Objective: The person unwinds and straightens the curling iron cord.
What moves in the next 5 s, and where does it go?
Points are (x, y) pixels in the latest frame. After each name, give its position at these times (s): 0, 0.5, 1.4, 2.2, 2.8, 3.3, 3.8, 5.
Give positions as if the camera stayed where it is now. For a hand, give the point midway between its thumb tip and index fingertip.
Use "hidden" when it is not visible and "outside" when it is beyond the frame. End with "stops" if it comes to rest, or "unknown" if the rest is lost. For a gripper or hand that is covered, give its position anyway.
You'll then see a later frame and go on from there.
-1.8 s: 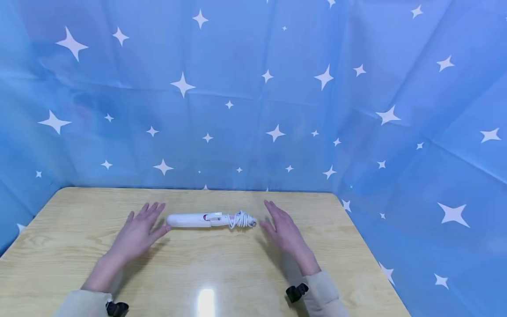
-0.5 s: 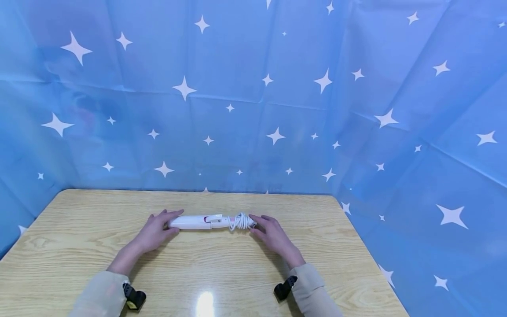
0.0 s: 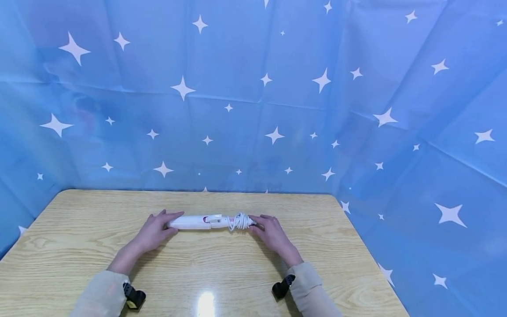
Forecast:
right hand: (255, 222) (255, 231) (261, 223) (263, 217) (267, 218) (267, 217) (271, 210) (265, 218)

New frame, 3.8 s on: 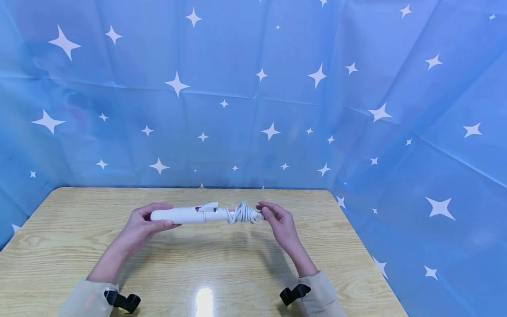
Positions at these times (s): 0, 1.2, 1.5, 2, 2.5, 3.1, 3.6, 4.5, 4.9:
white curling iron with cord: (205, 214) (203, 225) (196, 218) (195, 215) (195, 223) (194, 225) (197, 227) (184, 218) (184, 219)
left hand: (179, 216) (178, 224) (169, 220) (167, 217) (168, 222) (166, 224) (170, 226) (155, 222) (156, 222)
right hand: (267, 206) (261, 214) (269, 218) (275, 222) (279, 216) (266, 229) (259, 226) (282, 219) (279, 223)

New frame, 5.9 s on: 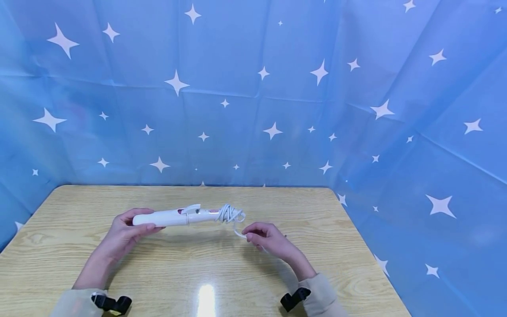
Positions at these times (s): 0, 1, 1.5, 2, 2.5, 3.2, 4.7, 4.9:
white curling iron with cord: (188, 217) (180, 216) (180, 217) (182, 219) (182, 219) (173, 220) stops
left hand: (160, 219) (151, 221) (151, 221) (153, 222) (153, 223) (144, 225) stops
right hand: (251, 236) (278, 229) (275, 231) (260, 217) (245, 227) (266, 228) (241, 225) (243, 230)

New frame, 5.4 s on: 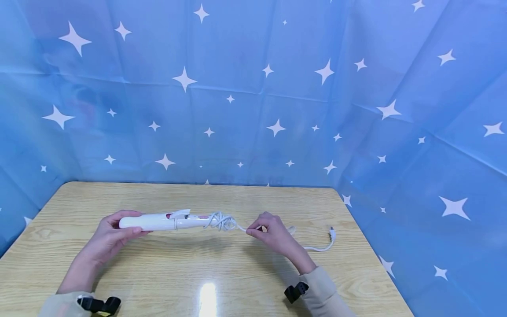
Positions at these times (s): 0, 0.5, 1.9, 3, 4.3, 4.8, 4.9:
white curling iron with cord: (177, 221) (175, 220) (178, 222) (158, 218) stops
left hand: (147, 222) (145, 222) (147, 224) (126, 223) stops
right hand: (252, 232) (258, 229) (239, 222) (245, 242) (233, 235) (226, 237) (227, 240)

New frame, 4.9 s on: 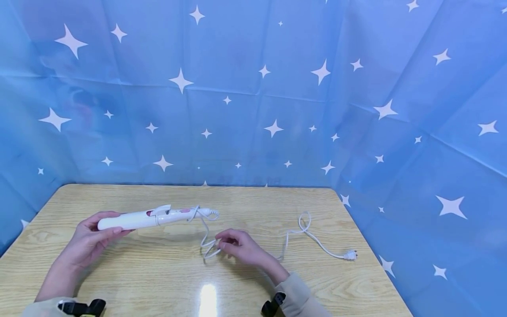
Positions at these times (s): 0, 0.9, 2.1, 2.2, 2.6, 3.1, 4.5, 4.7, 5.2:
white curling iron with cord: (158, 217) (147, 212) (139, 208) (141, 208) (147, 207) (146, 208) (129, 213) (127, 214) (131, 214)
left hand: (126, 222) (114, 218) (102, 216) (105, 214) (112, 212) (110, 213) (90, 219) (89, 218) (94, 217)
right hand: (224, 241) (252, 235) (257, 224) (257, 219) (231, 211) (218, 219) (255, 213) (262, 209) (259, 210)

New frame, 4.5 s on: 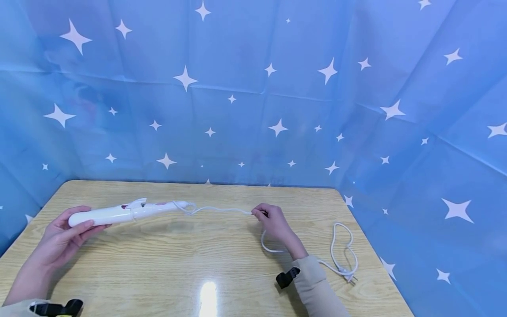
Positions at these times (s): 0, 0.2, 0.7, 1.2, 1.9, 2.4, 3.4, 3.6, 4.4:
white curling iron with cord: (132, 211) (130, 212) (135, 213) (138, 214) (134, 217) (125, 220) (109, 210) stops
left hand: (94, 217) (93, 216) (98, 215) (100, 216) (97, 218) (88, 222) (68, 210) (67, 207) (70, 203)
right hand: (258, 213) (265, 209) (263, 209) (242, 202) (221, 219) (237, 208) (254, 196) (254, 197) (239, 197)

